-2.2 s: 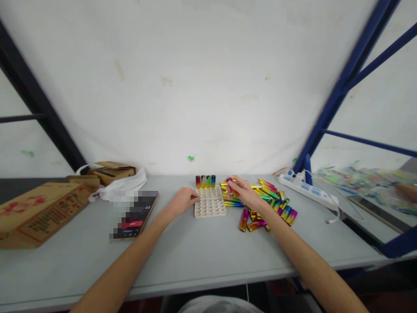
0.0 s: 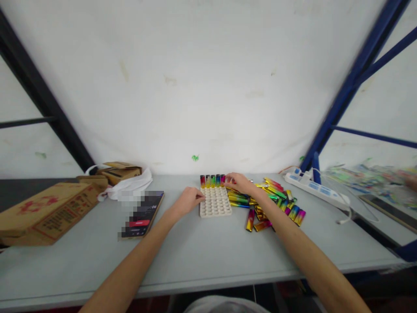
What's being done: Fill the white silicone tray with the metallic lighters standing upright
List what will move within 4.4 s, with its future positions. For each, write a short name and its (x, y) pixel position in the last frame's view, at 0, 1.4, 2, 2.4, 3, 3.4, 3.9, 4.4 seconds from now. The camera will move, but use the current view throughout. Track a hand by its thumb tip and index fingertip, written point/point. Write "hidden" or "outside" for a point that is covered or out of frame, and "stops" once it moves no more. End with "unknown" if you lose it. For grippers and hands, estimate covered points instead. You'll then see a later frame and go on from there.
red-gold metallic lighter: hidden hidden hidden hidden hidden (246, 182) (237, 169) (223, 183)
right hand: (223, 183)/(225, 182) (245, 200)/(245, 201) (273, 212)/(271, 212) (294, 210)/(290, 207) (267, 192)/(263, 191) (247, 185)/(244, 183) (240, 159)/(236, 164) (214, 179)/(221, 190)

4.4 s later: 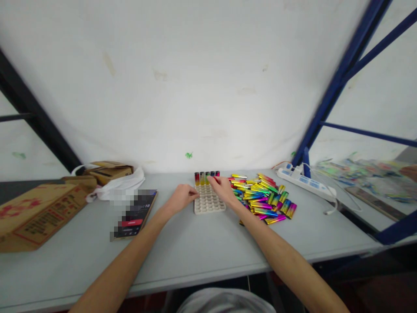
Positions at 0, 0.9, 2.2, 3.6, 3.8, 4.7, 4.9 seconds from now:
red-gold metallic lighter: (217, 180) (206, 180) (197, 181) stops
red-gold metallic lighter: hidden hidden (229, 178) (225, 180) (223, 186) (211, 186) (204, 183)
right hand: (208, 176)/(215, 187) (202, 178)/(206, 185) (229, 181)/(226, 180) (217, 177)/(222, 188) (215, 182)/(220, 192) (206, 182)/(210, 189) (203, 180)/(206, 185)

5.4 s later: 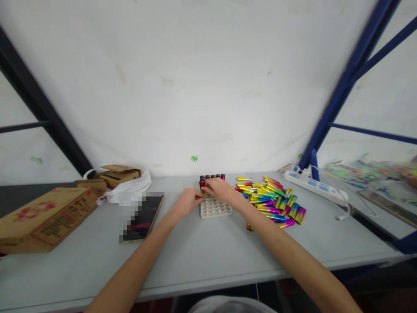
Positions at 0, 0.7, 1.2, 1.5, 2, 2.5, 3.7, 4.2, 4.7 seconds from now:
red-gold metallic lighter: hidden hidden (248, 180) (242, 168) (229, 179) (227, 187) (210, 186) (203, 187) (203, 187)
right hand: (203, 187)/(207, 188) (253, 179)/(249, 178) (248, 184)/(246, 183) (243, 167)/(244, 169) (227, 175)/(226, 181) (221, 185)/(226, 194) (206, 184)/(211, 190) (207, 187)/(215, 191) (269, 178)/(270, 176)

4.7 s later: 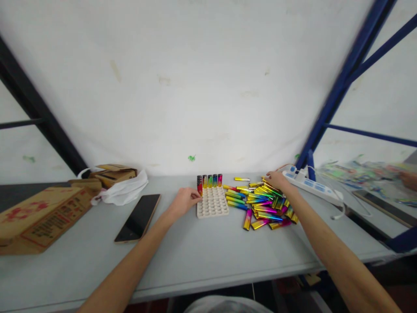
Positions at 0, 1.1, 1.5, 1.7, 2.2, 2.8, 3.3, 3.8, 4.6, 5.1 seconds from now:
red-gold metallic lighter: (268, 179) (246, 170) (218, 177) (222, 184) (222, 187) (206, 192) (201, 192) stops
red-gold metallic lighter: hidden hidden hidden hidden hidden hidden hidden hidden (273, 172) (228, 173)
left hand: (203, 199)/(203, 201) (203, 199)/(202, 201) (203, 199)/(203, 201) (203, 199)/(203, 201) (203, 199)/(202, 201) (200, 199)/(193, 201) (201, 199)/(192, 201) (202, 199)/(192, 201) (200, 193)/(188, 196) (195, 171)/(200, 172)
right hand: (266, 178)/(267, 176) (245, 165)/(244, 171) (214, 172)/(216, 182) (214, 179)/(221, 191) (215, 183)/(220, 193) (206, 188)/(210, 194) (200, 193)/(205, 194) (246, 176)/(245, 177) (270, 170)/(271, 173) (227, 166)/(225, 175)

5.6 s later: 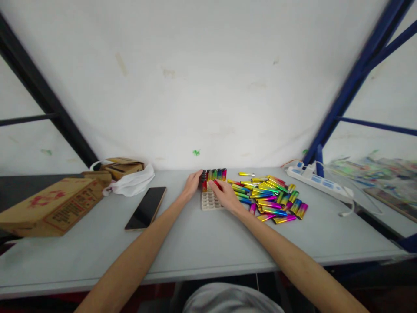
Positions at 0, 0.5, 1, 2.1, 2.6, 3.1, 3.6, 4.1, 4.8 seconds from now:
red-gold metallic lighter: (216, 185) (225, 184) (215, 192) (204, 189) stops
red-gold metallic lighter: hidden hidden hidden hidden (282, 181) (261, 161) (225, 177) (226, 187) (217, 190)
right hand: (210, 182)/(215, 192) (219, 181)/(222, 191) (212, 183)/(217, 192) (226, 177)/(228, 180) (281, 181)/(281, 182) (268, 159)/(266, 160) (222, 174)/(223, 181) (220, 185)/(225, 194) (214, 189)/(216, 191)

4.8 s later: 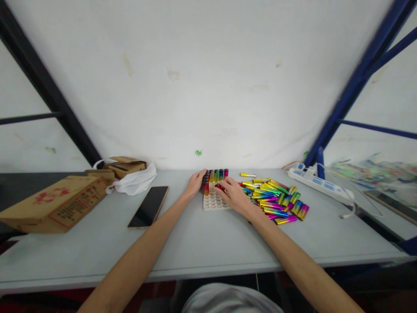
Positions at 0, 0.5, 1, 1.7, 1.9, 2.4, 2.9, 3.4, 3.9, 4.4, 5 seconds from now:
red-gold metallic lighter: (219, 190) (210, 191) (206, 193) (206, 193) (206, 193) (206, 193) (206, 193) (206, 193) (206, 193) hidden hidden
red-gold metallic lighter: hidden hidden hidden (236, 183) (236, 182) (239, 168) (223, 181) (224, 188) (220, 187) (211, 195) (207, 196)
right hand: (216, 189)/(218, 191) (209, 190)/(213, 193) (215, 187)/(219, 188) (243, 184)/(241, 179) (239, 185)/(239, 182) (240, 165)/(240, 169) (219, 176)/(221, 181) (217, 185)/(223, 195) (215, 186)/(219, 193) (208, 193)/(212, 196) (230, 184)/(233, 186)

